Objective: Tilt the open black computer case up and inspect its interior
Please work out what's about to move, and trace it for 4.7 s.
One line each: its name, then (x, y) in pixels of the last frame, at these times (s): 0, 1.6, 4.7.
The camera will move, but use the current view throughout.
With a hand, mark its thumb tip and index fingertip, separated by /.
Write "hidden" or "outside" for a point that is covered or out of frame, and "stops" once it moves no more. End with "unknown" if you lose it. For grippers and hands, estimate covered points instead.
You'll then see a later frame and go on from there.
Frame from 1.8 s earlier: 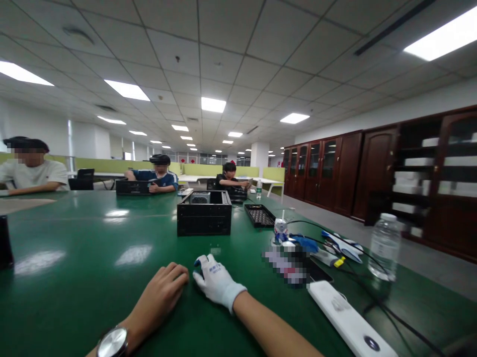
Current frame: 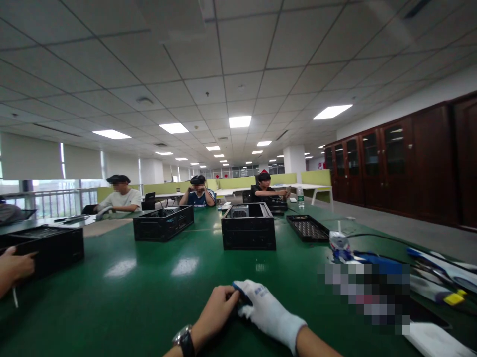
open black computer case: (248, 226) (230, 306) (232, 295)
small blue hand tool: (241, 295) (294, 254) hidden
left hand: (242, 288)/(241, 304) (195, 325)/(221, 291) (211, 341)/(239, 319)
right hand: (241, 312)/(233, 283) (282, 254)/(286, 253) unknown

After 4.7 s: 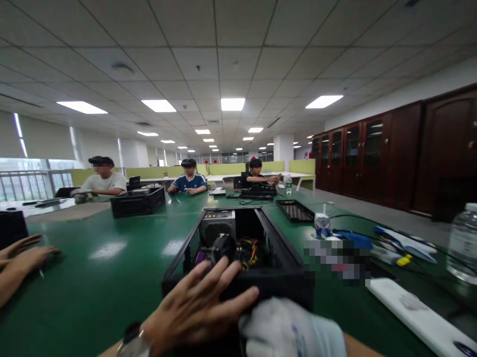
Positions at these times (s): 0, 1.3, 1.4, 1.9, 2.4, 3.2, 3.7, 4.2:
open black computer case: (237, 263) (237, 206) (237, 206) (237, 206) (237, 206) (237, 206) (241, 204) (242, 208)
small blue hand tool: hidden (255, 251) (256, 252) (255, 252) (256, 253) (256, 254) (263, 244) (279, 233)
left hand: (222, 298)/(248, 279) (228, 280)/(237, 273) (228, 281)/(237, 274) (229, 280)/(237, 274) (229, 279)/(236, 275) (224, 270)/(231, 267) (236, 206)/(235, 197) (240, 208)/(237, 203)

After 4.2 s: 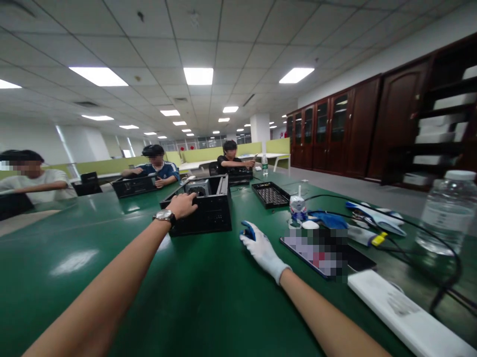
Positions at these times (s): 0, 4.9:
left hand: (199, 205)/(196, 199) (179, 275)/(188, 262)

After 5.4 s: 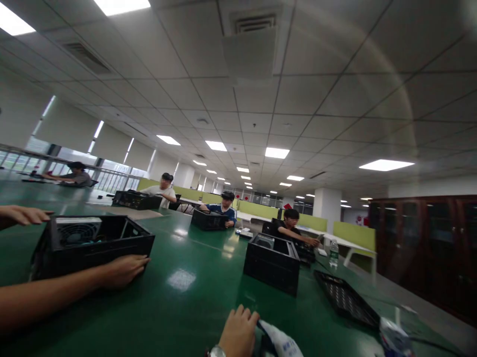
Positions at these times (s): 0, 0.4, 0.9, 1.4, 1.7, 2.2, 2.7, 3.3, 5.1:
open black computer case: (272, 263) (272, 263) (272, 263) (272, 263) (272, 263) (272, 263) (272, 263) (277, 260) outside
small blue hand tool: (265, 340) (272, 342) (267, 333) (264, 336) (266, 332) (262, 338) (269, 340) (281, 327) outside
left hand: (249, 338)/(258, 322) (249, 343)/(259, 328) (256, 335)/(261, 322) (255, 336)/(251, 331) (257, 346)/(252, 342) (252, 352)/(255, 343) (248, 338)/(254, 332) (271, 263)/(270, 253) outside/(270, 348)
right hand: outside/(256, 327) (268, 350)/(261, 335) (264, 342)/(260, 314) (259, 346)/(255, 324) (263, 339)/(258, 320) (261, 351)/(254, 324) (268, 351)/(260, 332) (280, 320)/(274, 322) outside/(353, 354)

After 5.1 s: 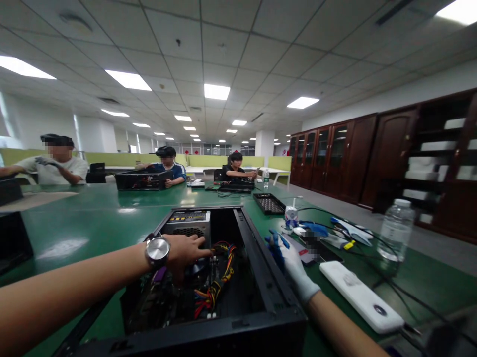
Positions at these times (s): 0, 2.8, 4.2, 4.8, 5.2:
open black computer case: (205, 283) (214, 264) (214, 203) stops
small blue hand tool: (277, 245) hidden (207, 264) stops
left hand: (178, 292)/(214, 256) (198, 305)/(221, 295) (198, 269)/(202, 262) (192, 270)/(199, 263) (190, 270)/(197, 262)
right hand: (272, 233)/(268, 231) outside/(197, 348) (205, 279)/(200, 262) (209, 273)/(203, 256) (214, 271)/(201, 255)

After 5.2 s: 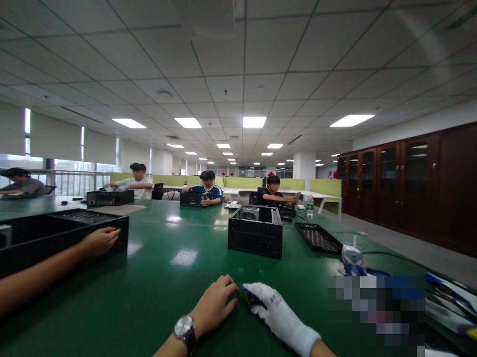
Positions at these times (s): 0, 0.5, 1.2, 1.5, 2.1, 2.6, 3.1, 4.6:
open black computer case: (255, 231) (255, 231) (255, 231) (255, 231) (260, 231) (264, 249) (252, 299) (239, 310)
small blue hand tool: (252, 297) (251, 302) (252, 303) (253, 304) (272, 293) (333, 261) (334, 240) hidden
left hand: (233, 301)/(240, 295) (234, 304)/(240, 299) (234, 302)/(240, 300) (230, 293)/(238, 290) (259, 226)/(257, 221) (266, 244)/(258, 243) (240, 331)/(259, 294) (232, 303)/(255, 275)
right hand: (258, 311)/(244, 287) (254, 317)/(242, 290) (252, 318)/(242, 290) (251, 318)/(243, 291) (269, 305)/(265, 280) (325, 261)/(328, 252) (325, 231)/(321, 225) (311, 296)/(294, 280)

